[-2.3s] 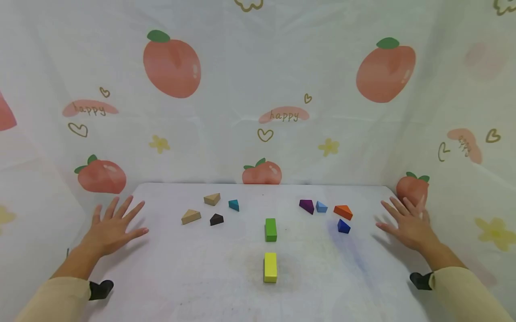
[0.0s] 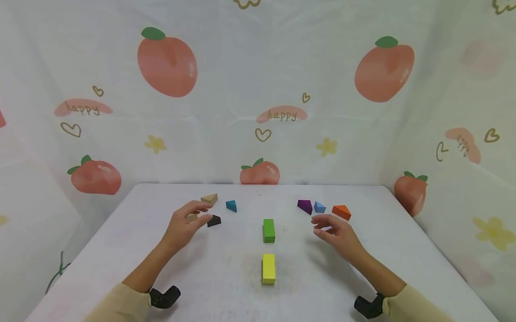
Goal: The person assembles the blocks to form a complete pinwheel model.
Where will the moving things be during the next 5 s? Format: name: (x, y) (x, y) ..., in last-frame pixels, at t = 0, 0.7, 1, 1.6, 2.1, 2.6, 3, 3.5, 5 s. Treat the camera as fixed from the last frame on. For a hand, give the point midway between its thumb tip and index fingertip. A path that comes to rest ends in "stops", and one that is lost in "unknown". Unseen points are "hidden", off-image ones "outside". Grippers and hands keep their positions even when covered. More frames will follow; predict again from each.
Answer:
yellow rectangular block: (268, 268) (268, 268) (268, 268) (268, 268) (268, 268) (269, 268) (271, 263) (274, 253) (271, 255)
left hand: (208, 211) (241, 216) (250, 217) (264, 225) (266, 229) (265, 229) (264, 227) (261, 227) (261, 233)
right hand: (311, 227) (288, 242) (279, 247) (271, 260) (268, 265) (266, 271) (268, 265) (272, 254) (269, 256)

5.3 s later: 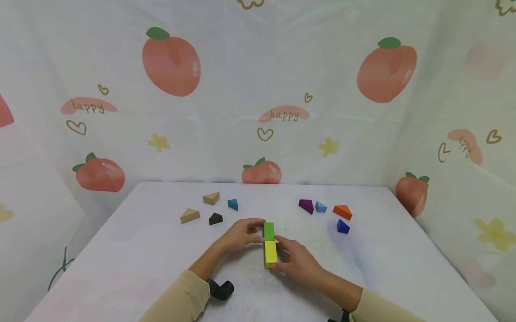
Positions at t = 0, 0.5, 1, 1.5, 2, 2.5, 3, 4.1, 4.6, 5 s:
left hand: (263, 232) (263, 232) (269, 241) (270, 244) stops
right hand: (269, 253) (269, 253) (269, 253) (268, 254) (268, 253) (269, 254) (275, 250) (305, 218) (323, 215) (333, 220)

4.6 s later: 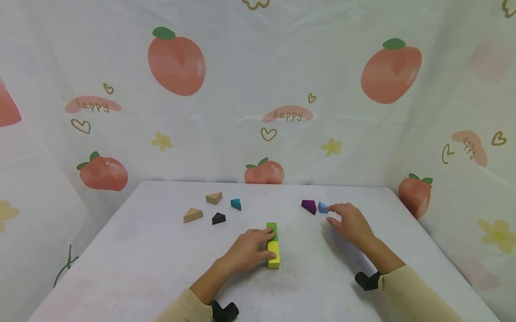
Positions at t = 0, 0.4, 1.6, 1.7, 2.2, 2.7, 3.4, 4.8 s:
dark blue triangular block: hidden hidden (341, 222) (340, 221) (326, 214) (305, 208) (289, 203) (282, 216)
right hand: (326, 216) (336, 220) (337, 225) (335, 224) (321, 216) (302, 211) (285, 207) (281, 213)

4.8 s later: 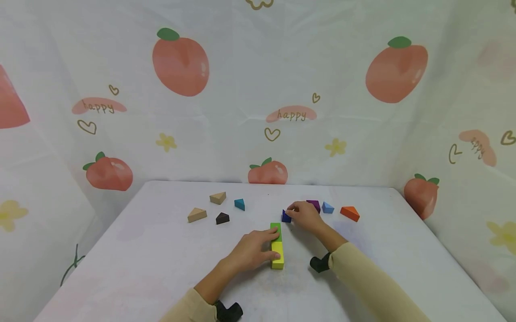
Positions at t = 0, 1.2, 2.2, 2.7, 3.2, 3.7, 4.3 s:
dark blue triangular block: (286, 216) (276, 219) stops
right hand: (284, 214) (274, 220) (272, 223) (276, 221) (292, 208) (305, 202) (309, 206)

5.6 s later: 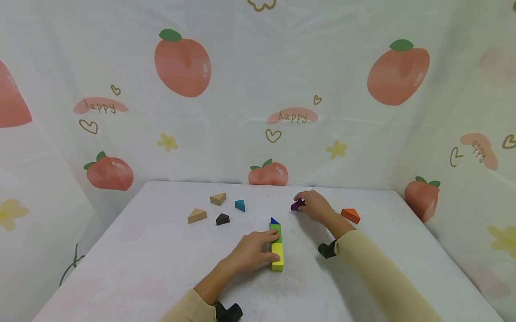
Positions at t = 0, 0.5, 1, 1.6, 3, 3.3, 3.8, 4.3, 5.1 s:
purple triangular block: (298, 206) (290, 211) (287, 215) (288, 216) (280, 216) stops
right hand: (295, 206) (287, 211) (284, 215) (287, 210) (278, 212) (277, 212) (275, 213) (277, 216) (276, 218)

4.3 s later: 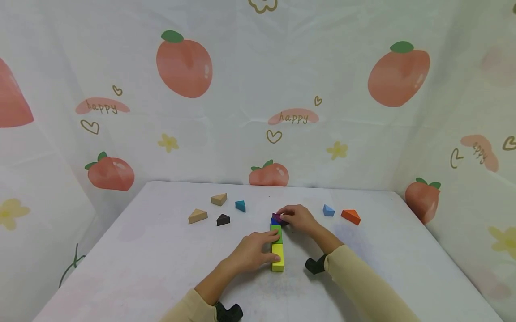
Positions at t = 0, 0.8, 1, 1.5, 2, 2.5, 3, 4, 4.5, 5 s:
light blue triangular block: (328, 211) (328, 211) (328, 211) (328, 211) (328, 210) (328, 210) (328, 209) (317, 206) (303, 205) (291, 207)
right hand: (277, 217) (276, 219) (276, 219) (280, 214) (296, 201) (317, 199) (323, 208) (314, 207) (301, 206) (288, 208)

